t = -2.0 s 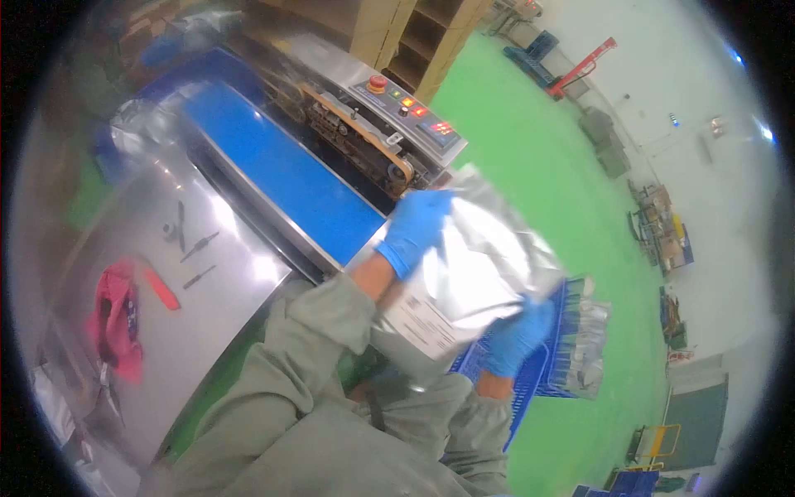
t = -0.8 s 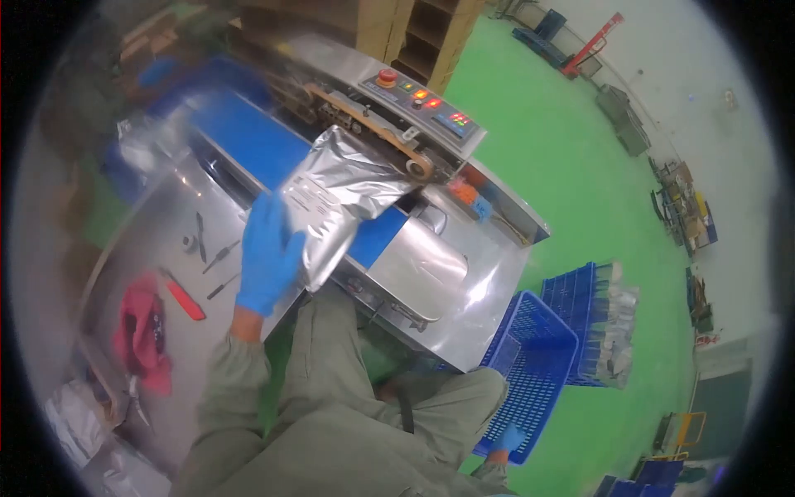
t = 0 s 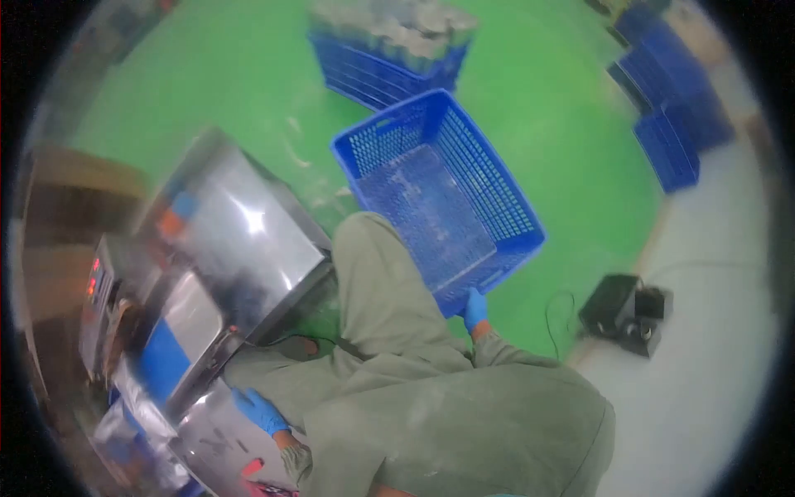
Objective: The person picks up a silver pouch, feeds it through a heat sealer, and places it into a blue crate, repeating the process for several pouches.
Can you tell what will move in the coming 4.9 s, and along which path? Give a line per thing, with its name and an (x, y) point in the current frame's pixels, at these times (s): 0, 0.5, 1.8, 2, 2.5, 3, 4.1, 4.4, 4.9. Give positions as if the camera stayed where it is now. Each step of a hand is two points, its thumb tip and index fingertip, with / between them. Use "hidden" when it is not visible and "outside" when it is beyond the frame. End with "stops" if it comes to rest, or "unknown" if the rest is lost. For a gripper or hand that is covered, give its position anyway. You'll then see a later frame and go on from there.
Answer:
empty blue plastic crate: (435, 201) (489, 177) (567, 73) stops
blue crate of pouches: (390, 52) (390, 52) (344, 79) (346, 91) (367, 118) (362, 126) (362, 193) stops
silver foil pouch: hidden hidden hidden hidden hidden hidden hidden (310, 148) (166, 218)
left hand: (250, 389)/(235, 386) (246, 391)/(236, 389) (252, 383)/(245, 389) (254, 375)/(248, 382) (266, 389)/(264, 391) (262, 427)/(267, 419) (283, 412)/(286, 401) (240, 422)/(234, 418) (180, 242)/(163, 231)
right hand: (468, 291)/(463, 288) (504, 244)/(496, 234) (349, 122)/(359, 126) (357, 160)/(369, 160) (384, 216)/(392, 207) (366, 190)/(377, 194) (347, 161)/(361, 164) (345, 136)/(348, 132) (197, 122)/(198, 134)

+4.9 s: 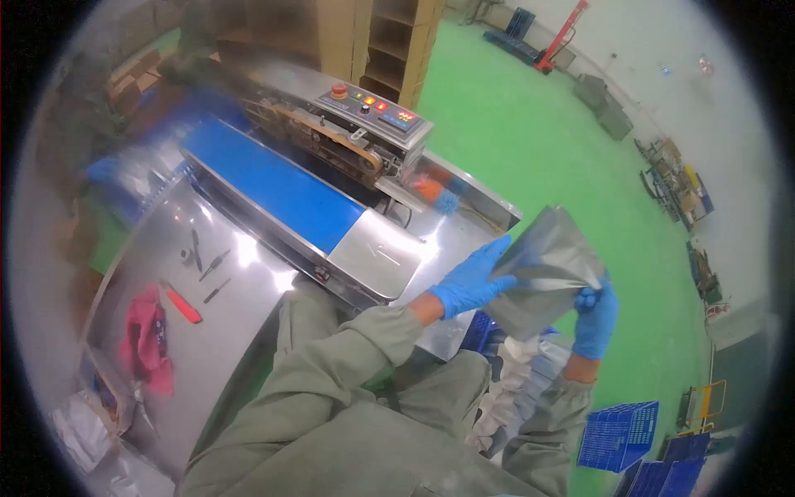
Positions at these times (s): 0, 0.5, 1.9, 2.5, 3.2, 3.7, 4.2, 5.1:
silver foil pouch: (547, 273) (477, 310) (392, 262) (357, 236) (275, 186) (239, 165) (239, 165) hidden
silver foil pouch: hidden hidden hidden hidden (516, 339) (525, 302) (487, 314) (392, 256)
left hand: (509, 274)/(506, 245) (472, 276)/(470, 262) (370, 197)/(369, 204) (335, 162)/(334, 177) (276, 247)/(273, 227) (494, 296)/(493, 259) (473, 290)/(479, 283) (366, 188)/(367, 201)
right hand: (601, 278)/(594, 282) (534, 319)/(534, 308) (455, 262)/(449, 270) (441, 244)/(433, 246) (537, 341)/(539, 342) (572, 317)/(570, 314) (521, 323)/(521, 315) (451, 241)/(443, 249)

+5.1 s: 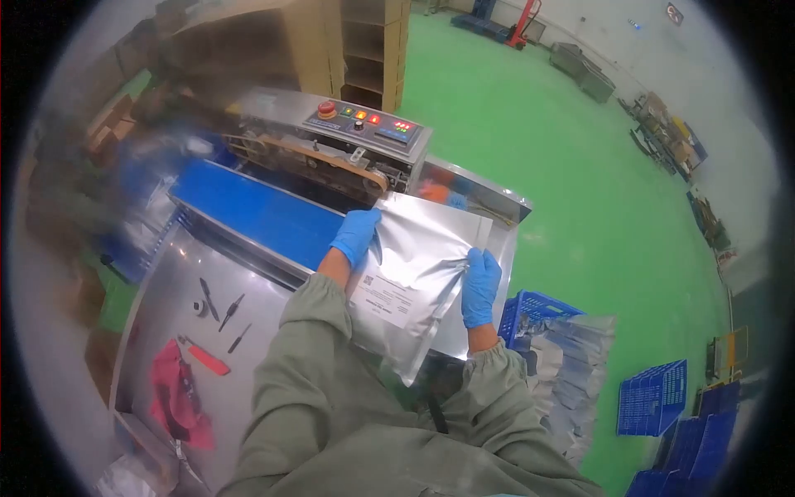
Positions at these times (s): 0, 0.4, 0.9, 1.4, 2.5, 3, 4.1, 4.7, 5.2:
silver foil pouch: (416, 276) (376, 261) (335, 232) (335, 232) hidden hidden hidden hidden hidden
silver foil pouch: hidden hidden hidden hidden (543, 352) (575, 300) (431, 264) (382, 257) (313, 230)
left hand: (376, 210)/(379, 221) (343, 188)/(347, 202) (355, 124)/(349, 114) (359, 125)/(354, 123) (417, 418)/(414, 407) (548, 304)/(545, 263) (393, 200)/(394, 216) (349, 187)/(349, 202) (287, 191)/(281, 196)
right hand: (476, 252)/(469, 261) (440, 232)/(432, 243) (494, 352)/(491, 354) (484, 355)/(485, 360) (561, 358)/(562, 357) (615, 318)/(615, 314) (498, 249)/(494, 261) (452, 238)/(444, 244) (538, 363)/(550, 358)

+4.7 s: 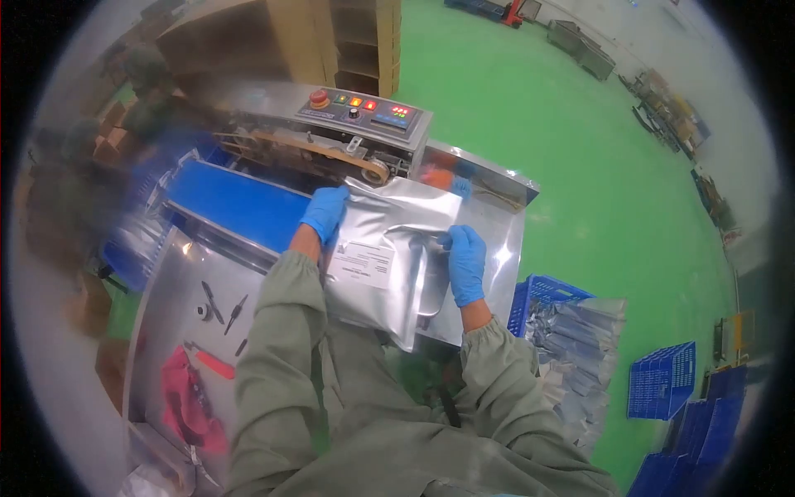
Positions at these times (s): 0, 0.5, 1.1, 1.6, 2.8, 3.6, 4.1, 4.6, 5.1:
silver foil pouch: (385, 255) (310, 231) (218, 209) (182, 185) (398, 336) (339, 288) (229, 250) (155, 258) (155, 258)
left hand: (345, 184)/(347, 199) (281, 196)/(276, 200) (198, 222)/(209, 220) (173, 206)/(176, 200) (358, 335)/(364, 316) (335, 296)/(346, 281) (275, 269)/(282, 256) (276, 319)/(279, 309) (350, 339)/(359, 328)
right hand: (457, 232)/(449, 239) (548, 350)/(561, 345) (560, 366)/(567, 368) (563, 368)/(566, 371) (475, 261)/(461, 270) (444, 220)/(431, 226) (460, 248)/(448, 241) (557, 367)/(566, 369) (586, 347)/(585, 346)

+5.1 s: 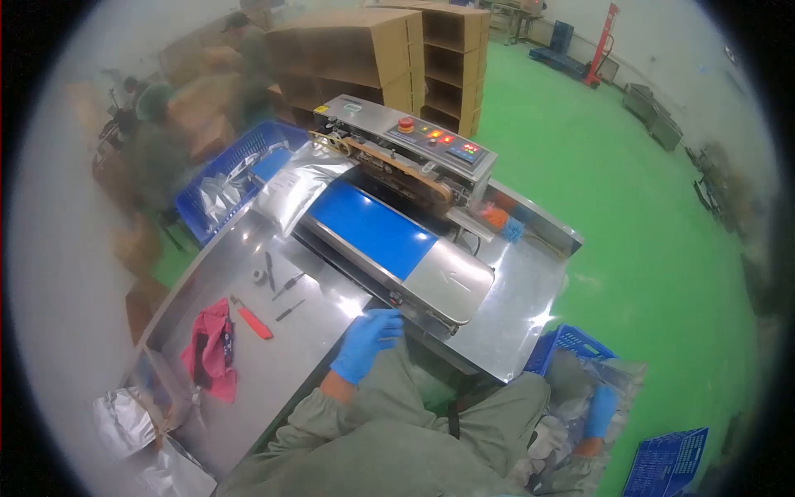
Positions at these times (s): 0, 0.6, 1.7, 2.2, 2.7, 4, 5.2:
silver foil pouch: (569, 388) (554, 326) (525, 267) (459, 269) (419, 248) (304, 181) hidden
silver foil pouch: hidden hidden hidden hidden hidden (578, 416) (561, 301)
left hand: (388, 318)/(398, 314) (534, 314)/(533, 311) (488, 230)/(490, 247) (436, 223)/(437, 232) (407, 198)/(408, 209) (487, 359)/(497, 331) (502, 278)/(507, 275)
right hand: (596, 396)/(596, 394) (595, 343)/(594, 333) (601, 307)/(589, 309) (520, 270)/(513, 282) (485, 243)/(477, 252) (615, 400)/(615, 398) (615, 334)/(613, 325)

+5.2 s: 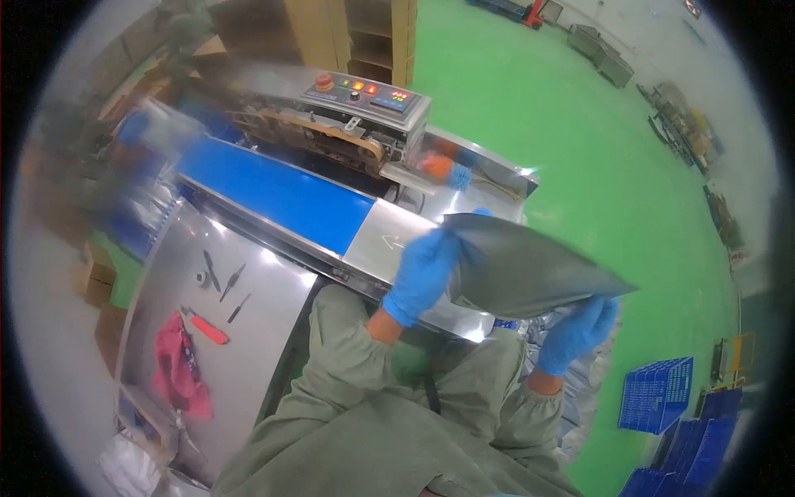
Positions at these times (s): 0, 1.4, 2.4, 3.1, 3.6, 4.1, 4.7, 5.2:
silver foil pouch: (528, 267) (315, 205) (219, 165) hidden hidden hidden hidden hidden
silver foil pouch: hidden hidden hidden hidden (575, 345) (520, 305) (536, 304) (525, 311)
left hand: (453, 242)/(459, 238) (274, 185)/(272, 175) (323, 134)/(309, 102) (375, 252)/(371, 220) (513, 331)/(519, 291) (497, 300)/(501, 277) (512, 302)/(515, 274) (540, 285)/(551, 272)
right hand: (594, 292)/(590, 282) (519, 298)/(525, 296) (519, 383)/(521, 388) (549, 383)/(549, 390) (622, 346)/(620, 341) (569, 298)/(562, 304) (559, 316)/(574, 307) (543, 321)/(545, 320)

